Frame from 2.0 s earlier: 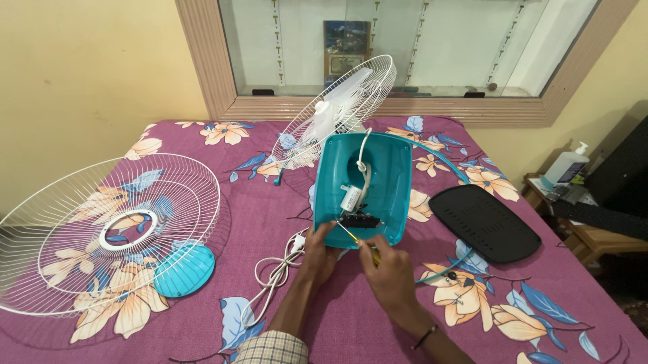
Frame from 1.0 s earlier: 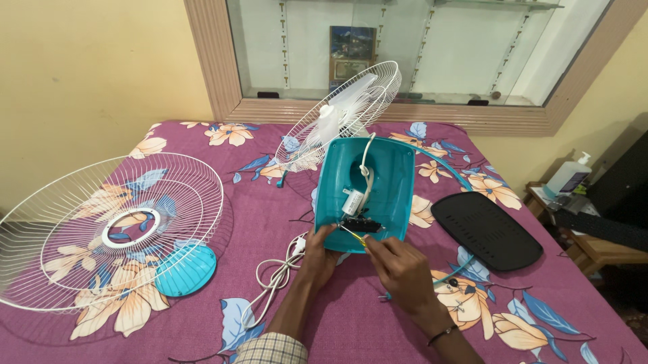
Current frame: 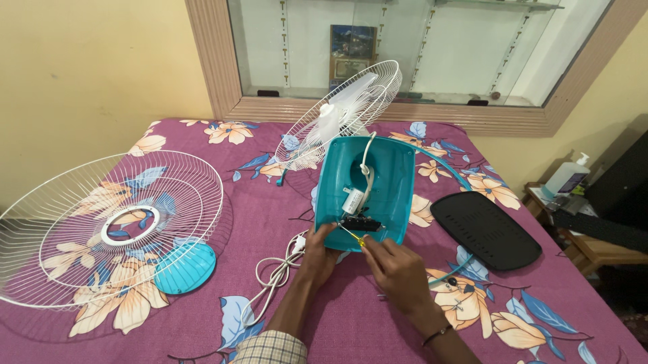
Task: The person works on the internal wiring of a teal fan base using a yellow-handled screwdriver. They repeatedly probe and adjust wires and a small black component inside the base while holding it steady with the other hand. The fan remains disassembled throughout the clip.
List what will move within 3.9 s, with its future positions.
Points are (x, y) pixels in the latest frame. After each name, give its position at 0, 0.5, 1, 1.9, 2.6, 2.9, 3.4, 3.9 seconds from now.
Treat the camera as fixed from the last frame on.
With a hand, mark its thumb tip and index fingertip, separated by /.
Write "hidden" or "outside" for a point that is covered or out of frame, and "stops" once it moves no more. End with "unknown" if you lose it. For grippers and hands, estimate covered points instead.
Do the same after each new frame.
table fan with teal base: (364, 186) (365, 187) (366, 184) (375, 181) (381, 178) stops
yellow-handled screwdriver: (362, 243) (364, 246) (373, 238) (377, 227) (380, 227) (378, 228) (378, 228) (375, 233)
left hand: (337, 215)/(343, 206) (339, 215)/(344, 208) (339, 212)/(345, 204) (350, 208)/(356, 199) (356, 205)/(360, 197) stops
right hand: (364, 252)/(365, 239) (365, 248)/(366, 248) (379, 239)/(373, 240) (379, 237)/(376, 224) (382, 237)/(380, 223) (381, 237)/(379, 224) (378, 236)/(381, 224) (374, 237)/(379, 234)

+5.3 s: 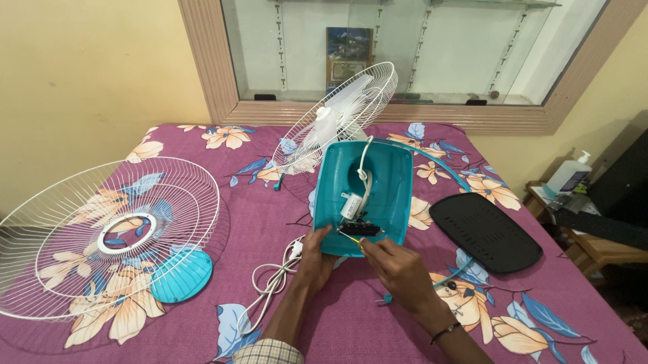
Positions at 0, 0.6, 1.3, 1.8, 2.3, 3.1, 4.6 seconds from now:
table fan with teal base: (362, 190) (365, 191) (359, 193) (357, 194) (354, 194) (358, 201) (380, 195)
yellow-handled screwdriver: (362, 244) (357, 248) (370, 246) (356, 251) (352, 251) (352, 262) (390, 249)
left hand: (332, 215)/(342, 206) (334, 219)/(344, 207) (324, 219)/(334, 206) (292, 208)/(336, 202) (290, 210)/(329, 204) (290, 215)/(336, 211) (325, 213)/(363, 207)
right hand: (364, 256)/(362, 241) (355, 255)/(361, 255) (375, 244)/(371, 250) (359, 264)/(357, 248) (354, 263)/(353, 249) (347, 265)/(355, 262) (391, 259)/(393, 248)

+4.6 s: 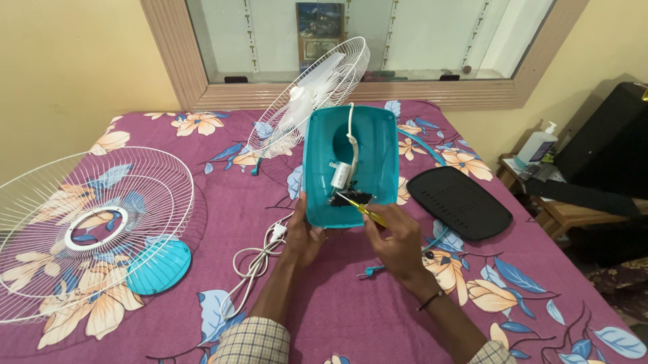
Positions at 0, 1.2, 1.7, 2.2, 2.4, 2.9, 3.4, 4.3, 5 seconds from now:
table fan with teal base: (351, 160) (333, 147) (328, 142) (329, 141) (327, 141) (323, 143) (325, 142) (328, 142) (326, 149)
yellow-handled screwdriver: (363, 209) (338, 201) (330, 199) (341, 200) (348, 197) (329, 193) (327, 192) (329, 203) (342, 203)
left hand: (301, 179)/(336, 173) (281, 172)/(319, 165) (279, 171)/(312, 162) (278, 168)/(313, 162) (276, 167)/(310, 163) (270, 169)/(307, 162) (271, 170)/(307, 164) (275, 170)/(310, 165) (291, 175)/(293, 162)
right hand: (365, 218)/(366, 209) (343, 210)/(341, 199) (330, 206)/(334, 200) (345, 199)/(337, 208) (351, 198)/(347, 196) (345, 206)/(330, 190) (342, 203)/(328, 188) (329, 202)/(332, 205) (345, 204)/(344, 197)

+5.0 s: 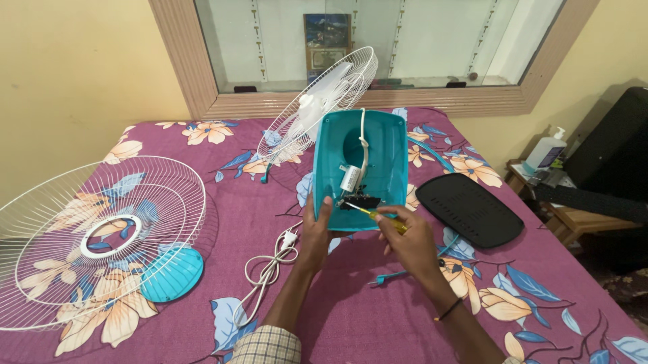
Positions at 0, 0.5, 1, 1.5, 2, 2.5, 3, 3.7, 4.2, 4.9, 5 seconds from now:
table fan with teal base: (360, 164) (374, 163) (375, 143) (359, 123) (364, 121) (371, 115) (371, 118) (371, 120) (375, 125) (357, 125) (357, 124)
yellow-handled screwdriver: (375, 216) (400, 215) (396, 195) (374, 158) (380, 153) (380, 153) (378, 158) (378, 163) (387, 172) (364, 173) (364, 172)
left hand: (329, 190)/(326, 176) (332, 188)/(348, 175) (331, 154)/(353, 153) (316, 133)/(332, 132) (323, 131)/(338, 131) (328, 125)/(348, 127) (329, 129)/(348, 131) (329, 133)/(350, 134) (331, 138)/(351, 137) (312, 134)/(332, 132) (312, 133)/(331, 130)
right hand: (378, 218)/(376, 210) (399, 221)/(399, 211) (397, 200)/(397, 190) (372, 163)/(373, 154) (381, 158)/(381, 150) (382, 158)/(382, 150) (380, 163)/(380, 156) (379, 164)/(380, 163) (390, 168)/(385, 173) (366, 179)/(366, 168) (367, 178)/(367, 167)

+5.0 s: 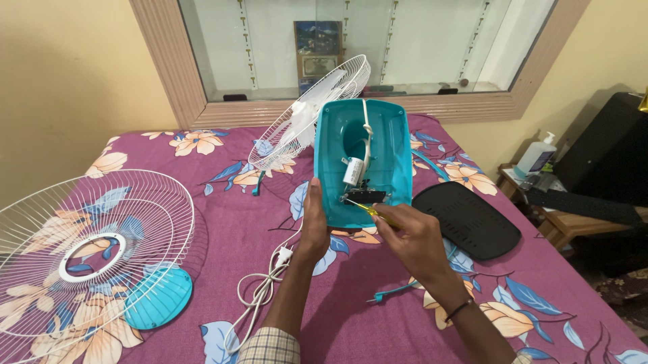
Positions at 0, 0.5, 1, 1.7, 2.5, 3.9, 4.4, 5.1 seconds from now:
table fan with teal base: (362, 157) (362, 159) (374, 161) (380, 159) (380, 159) (375, 160) stops
yellow-handled screwdriver: (373, 211) (368, 208) (379, 213) (390, 219) (385, 217) (383, 218) (377, 217) (371, 216)
left hand: (312, 170)/(333, 162) (313, 173)/(338, 168) (324, 176)/(346, 171) (325, 173)/(349, 166) (325, 175)/(351, 171) (320, 173)/(344, 165) (315, 173)/(336, 166) (323, 172)/(347, 167)
right hand: (376, 219)/(375, 206) (371, 214)/(372, 205) (382, 208)/(385, 218) (394, 232)/(391, 215) (389, 222)/(388, 213) (389, 233)/(383, 216) (386, 232)/(376, 213) (369, 224)/(375, 220)

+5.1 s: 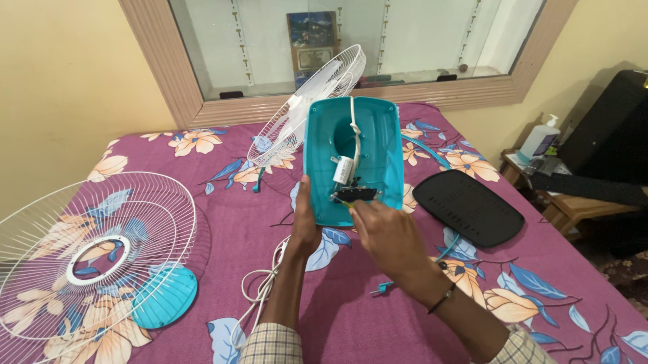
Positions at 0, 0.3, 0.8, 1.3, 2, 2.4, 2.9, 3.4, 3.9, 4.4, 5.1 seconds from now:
yellow-handled screwdriver: (352, 207) (356, 207) (374, 204) (362, 214) (357, 213) (355, 210) (347, 224) (365, 219) (358, 211) (348, 207) (346, 210)
left hand: (304, 167)/(330, 161) (303, 169)/(325, 164) (300, 170)/(326, 162) (300, 176)/(325, 168) (296, 178)/(323, 171) (297, 180)/(321, 172) (297, 179)/(323, 170) (288, 182)/(315, 171) (290, 178)/(317, 169) (286, 176)/(313, 169) (292, 179)/(315, 173)
right hand: (350, 214)/(357, 211) (360, 198)/(368, 215) (374, 210)/(374, 197) (374, 231)/(362, 212) (378, 231)/(357, 211) (372, 226)/(356, 208) (345, 232)/(353, 233) (368, 223)/(368, 212) (381, 229)/(361, 208) (367, 225)/(348, 205) (347, 222)/(351, 212)

